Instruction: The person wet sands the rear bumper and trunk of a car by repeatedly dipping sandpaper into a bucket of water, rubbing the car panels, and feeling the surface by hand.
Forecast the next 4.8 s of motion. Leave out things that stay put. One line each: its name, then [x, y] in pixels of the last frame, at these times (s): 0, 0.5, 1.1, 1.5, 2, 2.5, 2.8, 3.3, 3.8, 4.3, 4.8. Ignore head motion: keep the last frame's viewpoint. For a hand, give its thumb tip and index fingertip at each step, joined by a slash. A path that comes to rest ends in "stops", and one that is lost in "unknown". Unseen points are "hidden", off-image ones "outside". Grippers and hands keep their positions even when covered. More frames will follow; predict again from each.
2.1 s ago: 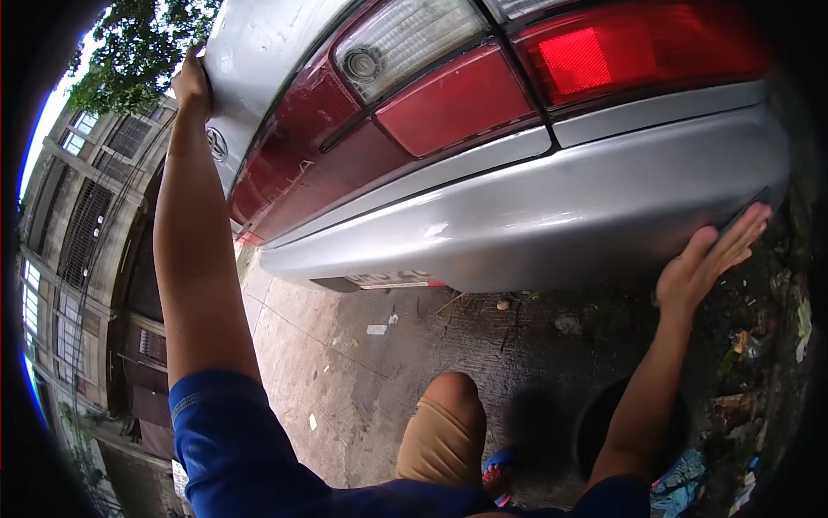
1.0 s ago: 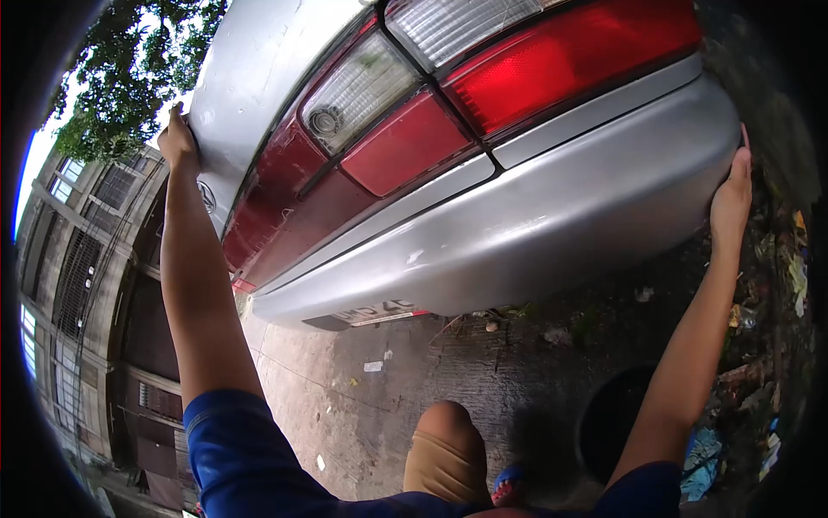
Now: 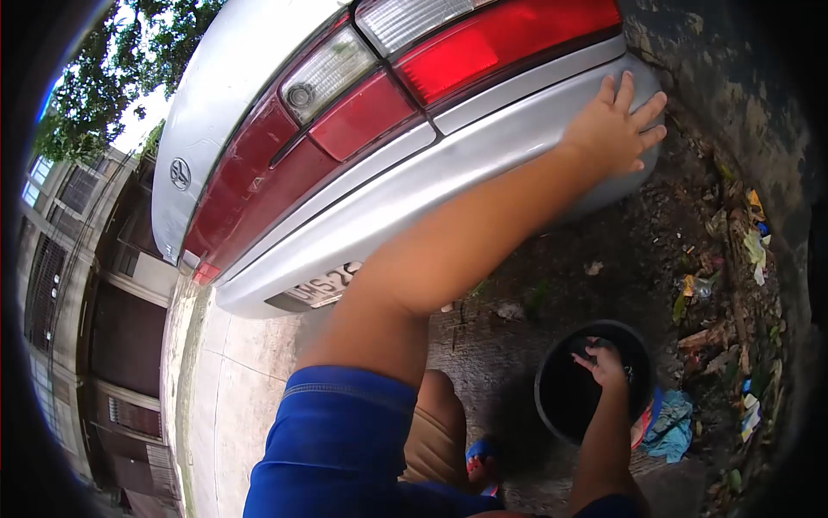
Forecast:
blue-gray sandpaper piece: [598, 346] [599, 262] [578, 345] [600, 357] [680, 233] [582, 155] [654, 101] [650, 106] [483, 192] [617, 165] [541, 203]
left hand: [640, 162]/[663, 127] [514, 239]/[562, 196] [585, 225]/[622, 203] [523, 222]/[564, 172] [657, 153]/[678, 118] [409, 238]/[451, 200] [406, 230]/[437, 166] [408, 230]/[441, 170] [413, 229]/[442, 169] [415, 229]/[442, 170] [426, 230]/[440, 166]
right hand: [588, 346]/[587, 337] [599, 266]/[597, 250] [576, 344]/[568, 334] [608, 352]/[604, 349] [697, 234]/[687, 209] [539, 179]/[575, 134] [642, 113]/[645, 88] [637, 121]/[644, 92] [476, 216]/[494, 165] [567, 177]/[605, 148] [494, 223]/[542, 196]

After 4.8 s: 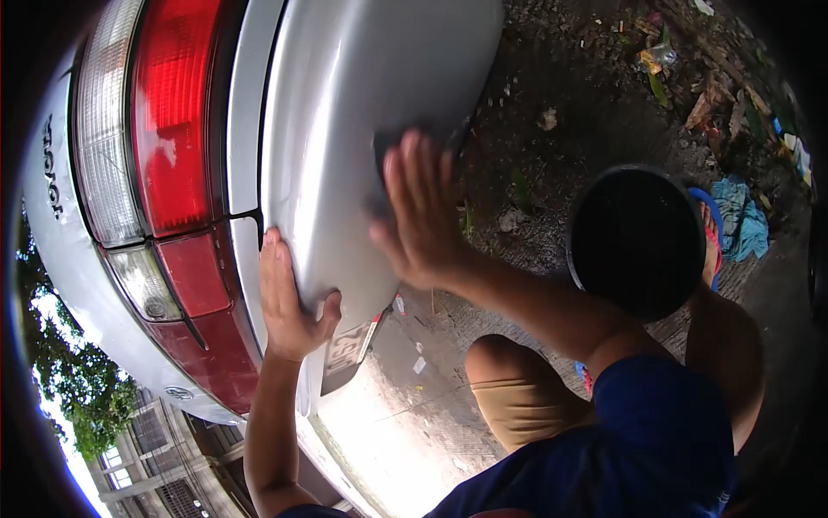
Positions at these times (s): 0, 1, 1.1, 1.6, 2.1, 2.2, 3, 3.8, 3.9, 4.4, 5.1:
blue-gray sandpaper piece: [399, 158] hidden hidden [458, 151] [444, 175] [440, 181] [421, 143] [421, 190] [412, 209] [396, 158] [362, 192]
left hand: [333, 288]/[276, 239] [333, 298]/[275, 243] [332, 297]/[273, 241] [334, 298]/[277, 243] [336, 293]/[277, 241] [334, 294]/[275, 241] [336, 292]/[277, 242] [335, 287]/[278, 235] [334, 292]/[277, 240] [327, 290]/[278, 239] [338, 283]/[330, 240]
right hand: [373, 229]/[391, 151] [432, 227]/[460, 161] [433, 235]/[458, 164] [438, 189]/[473, 125] [432, 192]/[473, 129] [422, 202]/[466, 134] [381, 256]/[394, 191] [394, 243]/[422, 178] [393, 258]/[410, 198] [369, 225]/[396, 150] [372, 239]/[371, 171]

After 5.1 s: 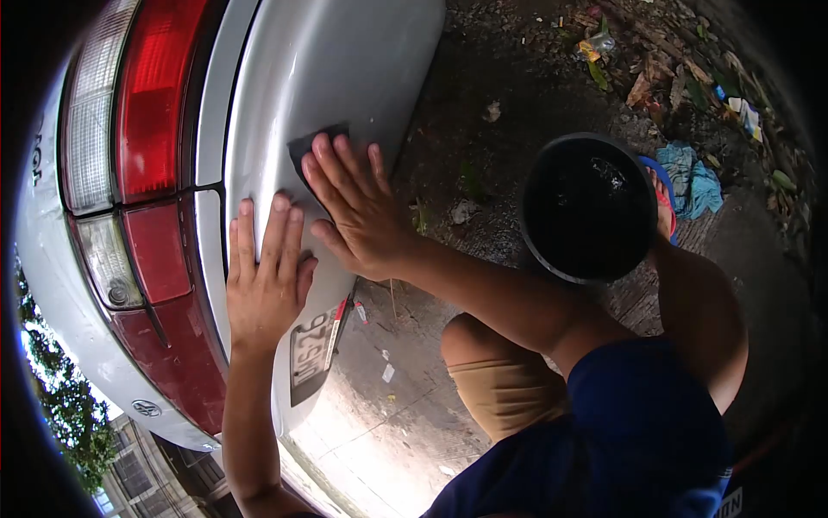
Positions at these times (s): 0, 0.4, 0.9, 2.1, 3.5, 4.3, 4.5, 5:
blue-gray sandpaper piece: [320, 158] [624, 146] [592, 194] hidden hidden [536, 290] [547, 282] [547, 282]
black plastic bucket: [589, 208] [589, 208] [589, 208] [566, 240] [526, 300] stops
left hand: [297, 256]/[289, 204] [420, 87]/[434, 27] [378, 139]/[390, 64] [292, 341]/[238, 328] [284, 309]/[248, 314] [324, 332]/[293, 332] [319, 324]/[290, 323] [409, 358]/[392, 343]
right hand: [328, 204]/[328, 138] [630, 162]/[625, 120] [595, 193]/[595, 185] [534, 282]/[535, 268] [531, 297]/[533, 277] [510, 282]/[509, 275] [514, 295]/[517, 288] [542, 297]/[540, 290]

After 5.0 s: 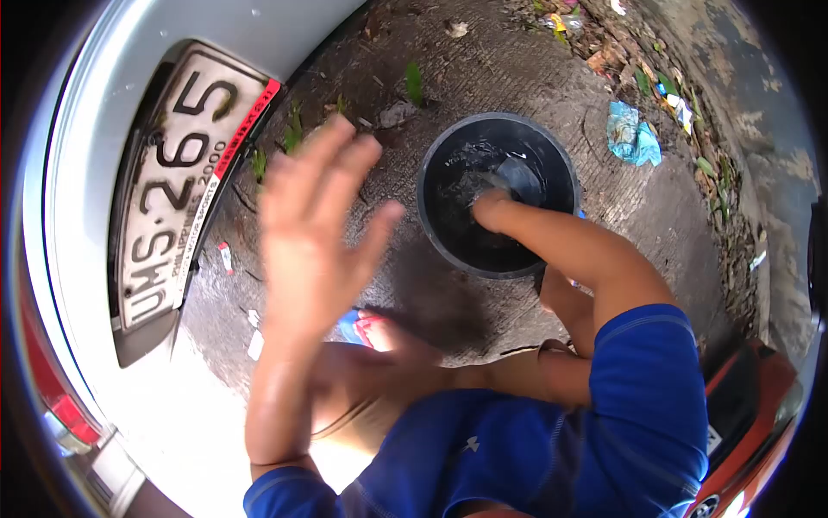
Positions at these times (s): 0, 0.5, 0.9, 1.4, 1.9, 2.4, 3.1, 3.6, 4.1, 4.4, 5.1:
blue-gray sandpaper piece: [519, 177] [501, 189] [459, 210] [455, 189] [431, 89] outside [296, 24] [314, 40] [310, 59] [300, 68] [278, 88]
greenish-gray sandpaper piece: [476, 186] [533, 128] [482, 179] stops
left hand: [380, 203]/[370, 145] [415, 250]/[408, 209] [451, 231]/[435, 193] [427, 189]/[420, 180] [468, 256]/[467, 223] [450, 324]/[447, 295] [452, 331]/[444, 312] [452, 328]/[444, 311] [447, 323]/[437, 305] [442, 322]/[431, 304] [435, 326]/[424, 307]
right hand: [487, 220]/[482, 215] [524, 199]/[504, 184] [482, 195]/[477, 198] [468, 186]/[464, 177] [475, 209]/[452, 192] outside [246, 77]/[316, 7] [277, 67]/[341, 24] [277, 69]/[335, 45] [266, 89]/[315, 63] [243, 96]/[297, 73]

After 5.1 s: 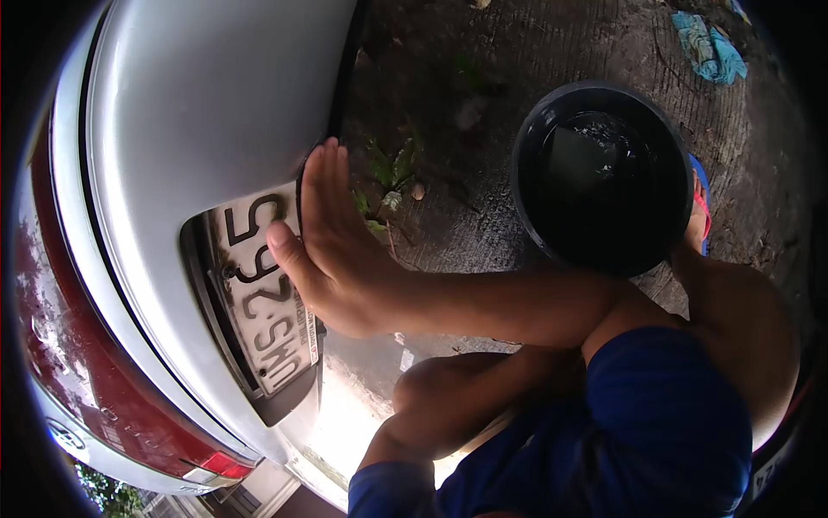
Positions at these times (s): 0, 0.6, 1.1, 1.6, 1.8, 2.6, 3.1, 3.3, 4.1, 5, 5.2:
blue-gray sandpaper piece: [303, 194] [289, 139] [291, 113] [325, 64] [294, 128] [299, 93] [294, 123] [285, 177] [515, 66] [561, 162] [468, 8]
left hand: [563, 341]/[550, 321] [561, 342]/[549, 323] [563, 341]/[550, 321] [568, 348]/[555, 328] [570, 348]/[558, 328] [569, 342]/[557, 322] [566, 342]/[553, 323] [543, 374]/[532, 350] [312, 215]/[334, 144] [181, 270]/[126, 203] [205, 327]/[129, 301]
right hand: [269, 232]/[320, 158] [234, 183]/[316, 92] [230, 138]/[338, 60] [262, 78]/[363, 34] [228, 207]/[323, 75] [241, 162]/[335, 30] [239, 215]/[320, 62] [258, 274]/[295, 134] [495, 68]/[497, 53] [564, 156]/[543, 153] outside

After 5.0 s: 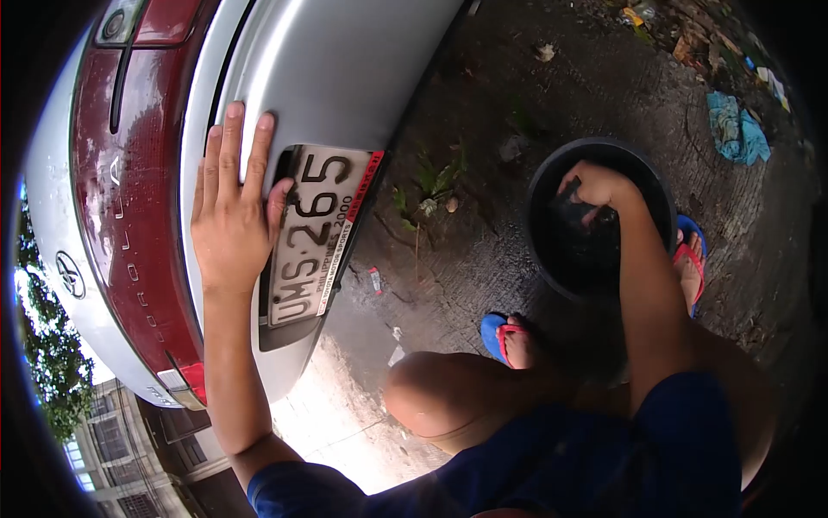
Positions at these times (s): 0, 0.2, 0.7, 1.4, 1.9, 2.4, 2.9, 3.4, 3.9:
blue-gray sandpaper piece: [572, 202] [505, 71] [331, 78] [321, 121] [378, 122] [342, 125] [346, 126] [336, 119] [332, 89]
left hand: [277, 173]/[266, 112] [269, 223]/[225, 178] [265, 254]/[210, 257] stops
right hand: [575, 197]/[560, 191] [512, 54]/[480, 36] [292, 158]/[292, 88] [329, 187]/[311, 126] [391, 173]/[357, 131] [332, 192]/[326, 122] [326, 195]/[338, 117] [305, 181]/[324, 103] [306, 150]/[326, 73]

